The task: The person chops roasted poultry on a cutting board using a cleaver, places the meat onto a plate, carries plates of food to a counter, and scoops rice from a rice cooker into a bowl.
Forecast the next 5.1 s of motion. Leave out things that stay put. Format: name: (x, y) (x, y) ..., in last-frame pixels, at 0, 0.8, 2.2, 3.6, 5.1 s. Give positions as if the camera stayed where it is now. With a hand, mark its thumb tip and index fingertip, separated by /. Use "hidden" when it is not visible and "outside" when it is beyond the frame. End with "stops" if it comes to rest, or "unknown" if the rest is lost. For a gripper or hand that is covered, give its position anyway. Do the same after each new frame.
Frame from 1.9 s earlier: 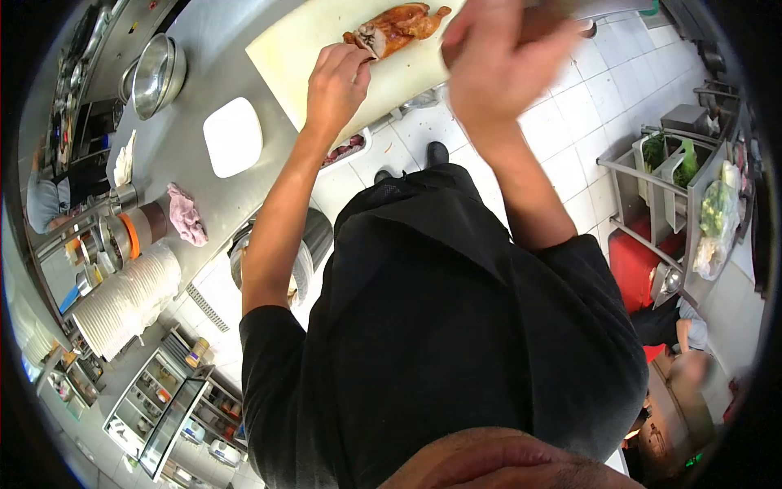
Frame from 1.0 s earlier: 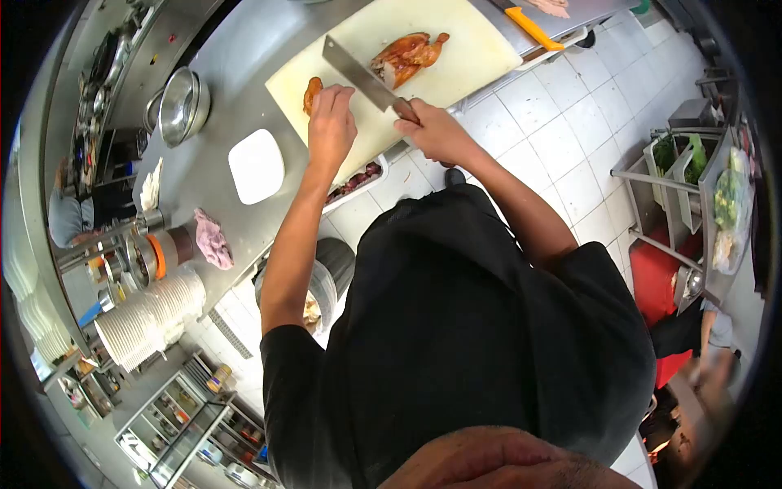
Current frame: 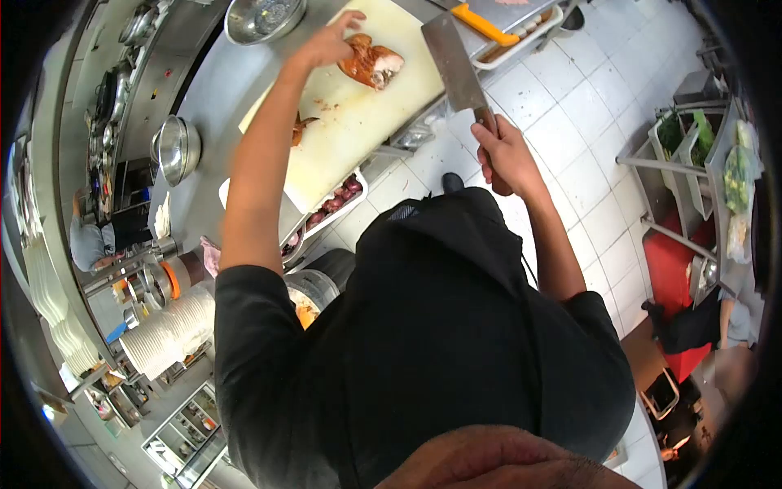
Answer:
cleaver with wooden handle: (459, 79) (380, 78) (364, 80) (361, 71) (346, 124)
roasted poultry: (370, 64) (353, 85) (366, 80) (315, 96) (315, 96)
left hand: (351, 52)/(358, 19) (348, 94)/(335, 66) (356, 96)/(348, 76) (374, 110)/(354, 97) (330, 135)/(290, 100)
right hand: (475, 125)/(480, 136) (402, 113)/(416, 116) (392, 120)/(405, 114) (398, 113)/(412, 103) (373, 155)/(381, 154)

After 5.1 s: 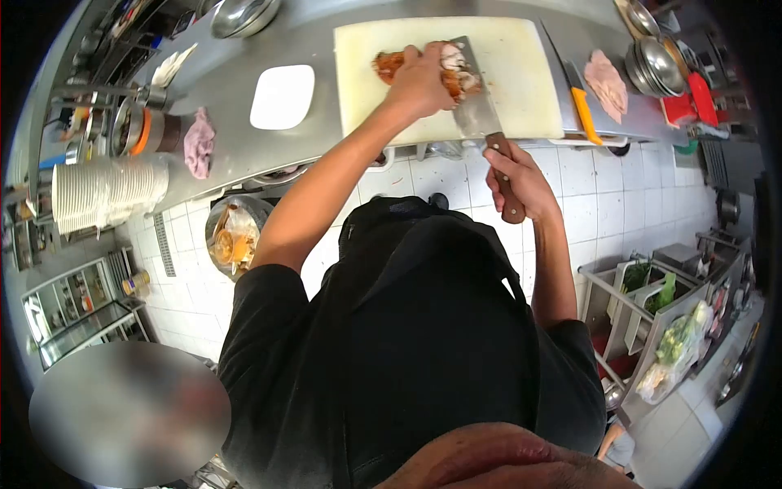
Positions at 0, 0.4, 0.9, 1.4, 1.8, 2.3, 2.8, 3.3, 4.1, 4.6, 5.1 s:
cleaver with wooden handle: (479, 110) (304, 99) (392, 108) (555, 160) (572, 161) (556, 68) (489, 67) (490, 50) (541, 88) (507, 122) (361, 108)
roasted poultry: (445, 63) (445, 63) (445, 63) (457, 65) (460, 62) (474, 78) (472, 79) (471, 78) (481, 74) (478, 68) (330, 60)
left hand: (448, 105)/(436, 49) (290, 118)/(274, 81) (270, 87)/(264, 68) (448, 67)/(456, 45) (461, 78)/(460, 50) (466, 90)/(457, 79) (464, 88)/(457, 77) (449, 89)/(445, 79) (488, 82)/(462, 56) (504, 82)/(477, 57) (341, 67)/(307, 57)
right hand: (486, 151)/(484, 153) (322, 130)/(336, 134) (404, 164)/(407, 168) (536, 211)/(533, 220) (560, 209)/(557, 216) (541, 106)/(550, 103) (501, 111)/(510, 115) (497, 93)/(510, 96) (544, 129)/(541, 137) (516, 156)/(513, 165) (389, 140)/(397, 147)

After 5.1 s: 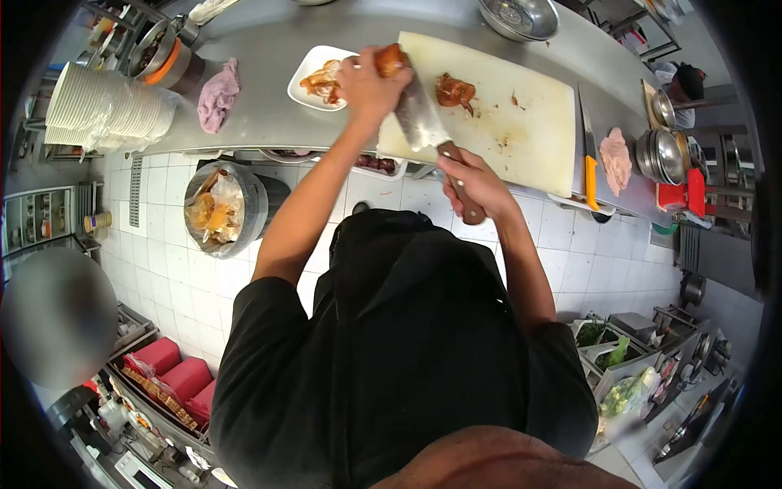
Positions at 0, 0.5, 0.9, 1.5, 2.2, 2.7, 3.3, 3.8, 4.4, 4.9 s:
cleaver with wooden handle: (423, 120) (451, 130) (496, 151) (490, 138) (487, 139) (534, 73) (496, 95) (478, 124) (374, 100) (456, 120)
roasted poultry: (390, 60) (326, 78) (326, 78) (326, 78) (326, 78) (326, 78) (326, 78) (326, 78) (326, 78) (333, 78)
small roasted poultry piece: (456, 92) (456, 92) (466, 98) (477, 107) (476, 109) (456, 96) (466, 99) (442, 91) (299, 94) hidden
left hand: (410, 73)/(380, 49) (373, 64)/(365, 47) (464, 98)/(470, 96) (470, 105)/(470, 103) (468, 106)/(471, 104) (422, 104)/(418, 90) (450, 113)/(440, 75) (448, 103)/(428, 76) (328, 105)/(310, 81) (300, 88)/(301, 85)
right hand: (441, 159)/(442, 167) (456, 187)/(456, 197) (487, 207)/(487, 219) (481, 185)/(487, 192) (474, 182)/(482, 188) (486, 98)/(502, 103) (486, 147)/(490, 155) (481, 169)/(483, 177) (387, 142)/(397, 150) (450, 176)/(451, 186)

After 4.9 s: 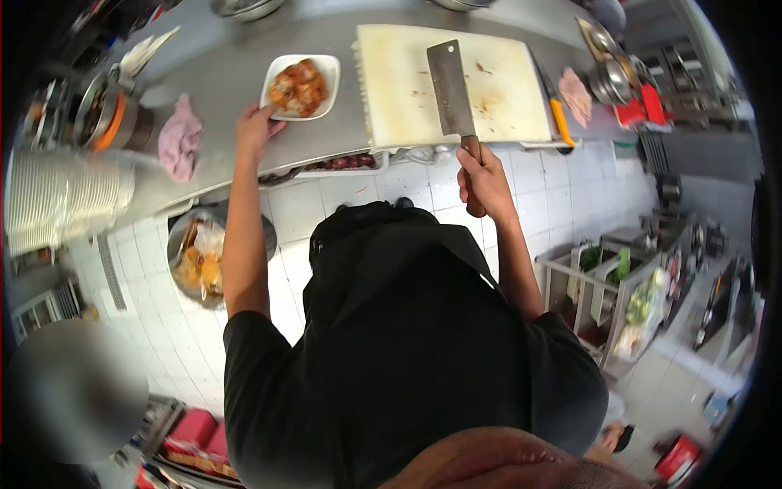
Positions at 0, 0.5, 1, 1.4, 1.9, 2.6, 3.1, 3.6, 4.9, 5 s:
cleaver with wooden handle: (452, 98) (561, 137) (495, 131) (434, 193) (397, 188) (391, 171) hidden hidden hidden hidden
roasted poultry: (299, 87) (299, 98) (285, 192) (359, 302) (398, 336) (384, 339) (350, 387) (309, 453) outside outside
square white plate: (301, 88) (303, 95) (293, 195) (363, 305) (399, 337) (385, 340) (350, 391) (310, 457) outside outside
left hand: (271, 105)/(269, 102) (275, 119)/(270, 122) (284, 240)/(281, 236) (374, 334)/(371, 332) (417, 362)/(411, 362) (406, 363)/(399, 363) (376, 400)/(371, 400) (332, 458)/(331, 458) outside outside
right hand: (462, 150)/(463, 160) (546, 176)/(542, 184) (526, 194)/(526, 183) (457, 207)/(461, 211) (389, 181)/(396, 158) (380, 143)/(385, 132) (392, 175)/(394, 172) (310, 287)/(313, 288) (192, 382)/(195, 382) (191, 377)/(193, 378)

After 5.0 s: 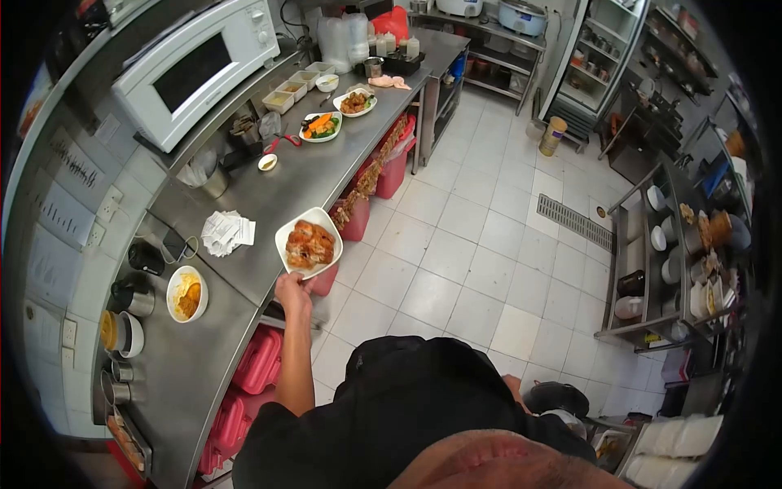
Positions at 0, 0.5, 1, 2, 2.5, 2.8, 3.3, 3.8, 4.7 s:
roasted poultry: (309, 244) (333, 183) (342, 126) (442, 51) (449, 46) (435, 45) (418, 39) stops
square white plate: (309, 243) (332, 182) (341, 126) (442, 51) (449, 46) (435, 45) (417, 39) stops
white plate of fried meat: (356, 103) (356, 103) (356, 97) (484, 62) (487, 42) (458, 32) (419, 29) stops
left hand: (298, 275)/(293, 273) (330, 206)/(325, 206) (339, 143)/(335, 144) (436, 54)/(434, 54) (445, 49)/(443, 50) (436, 49)/(434, 49) (426, 41)/(424, 45) (390, 71)/(388, 77) (336, 145)/(332, 149)
right hand: (507, 373)/(504, 374) (491, 196)/(491, 203) (370, 103)/(369, 108) (497, 74)/(494, 76) (502, 56)/(499, 57) (469, 43)/(467, 44) (433, 36)/(432, 41) (452, 41)/(451, 44) (468, 48)/(466, 51)

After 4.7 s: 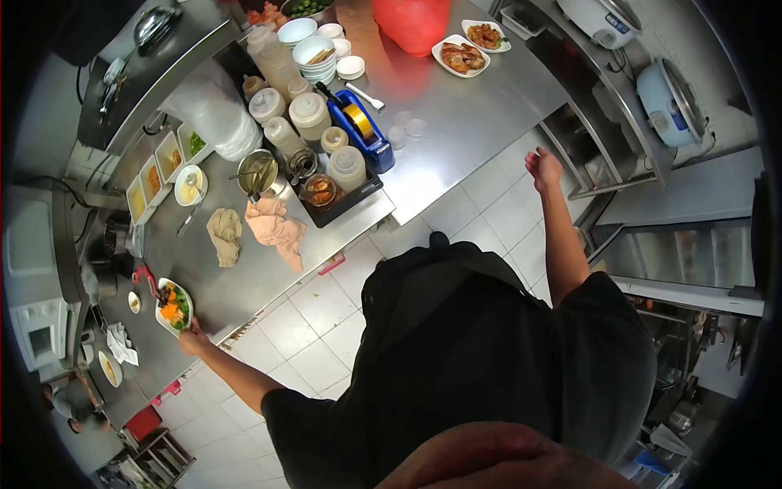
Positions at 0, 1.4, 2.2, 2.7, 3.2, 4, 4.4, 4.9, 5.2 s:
white plate of vegetables: (174, 307) (512, 90) stops
left hand: (183, 325)/(183, 321) (498, 109)/(489, 107) (394, 165)/(376, 158) (276, 232)/(266, 220) (268, 233)/(265, 227) (258, 245)/(257, 239) stops
right hand: (539, 147)/(535, 147) (554, 78)/(550, 78) (499, 46)/(486, 43) (373, 145)/(352, 133) (343, 120)/(323, 105) (367, 132)/(347, 118) (356, 146)/(337, 134) (211, 143)/(179, 89) (86, 126)/(82, 67)

